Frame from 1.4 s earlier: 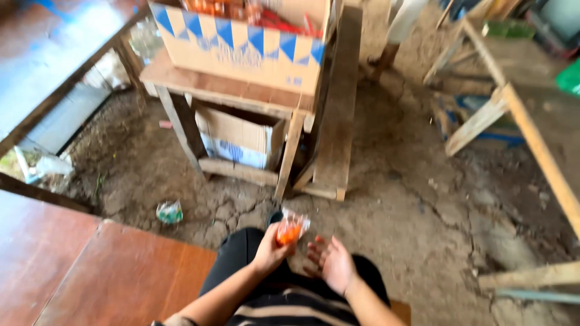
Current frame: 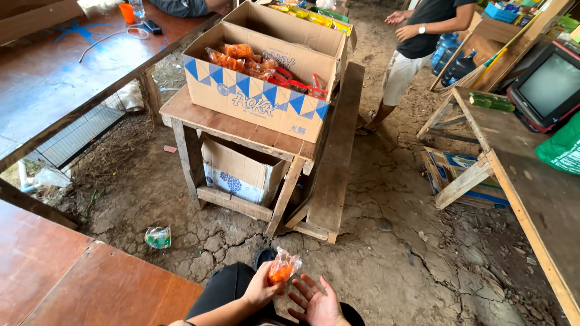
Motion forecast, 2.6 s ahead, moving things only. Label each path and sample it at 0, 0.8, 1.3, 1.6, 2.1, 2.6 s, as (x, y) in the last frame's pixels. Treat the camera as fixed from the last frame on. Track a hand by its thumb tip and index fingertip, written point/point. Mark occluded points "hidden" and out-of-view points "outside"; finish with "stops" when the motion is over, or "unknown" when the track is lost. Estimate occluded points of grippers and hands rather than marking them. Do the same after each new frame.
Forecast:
right hand: (321, 277)/(303, 277) (322, 278)/(303, 278) (321, 279)/(303, 279) (321, 279)/(303, 278) (325, 276)/(302, 277) (315, 297)/(306, 277)

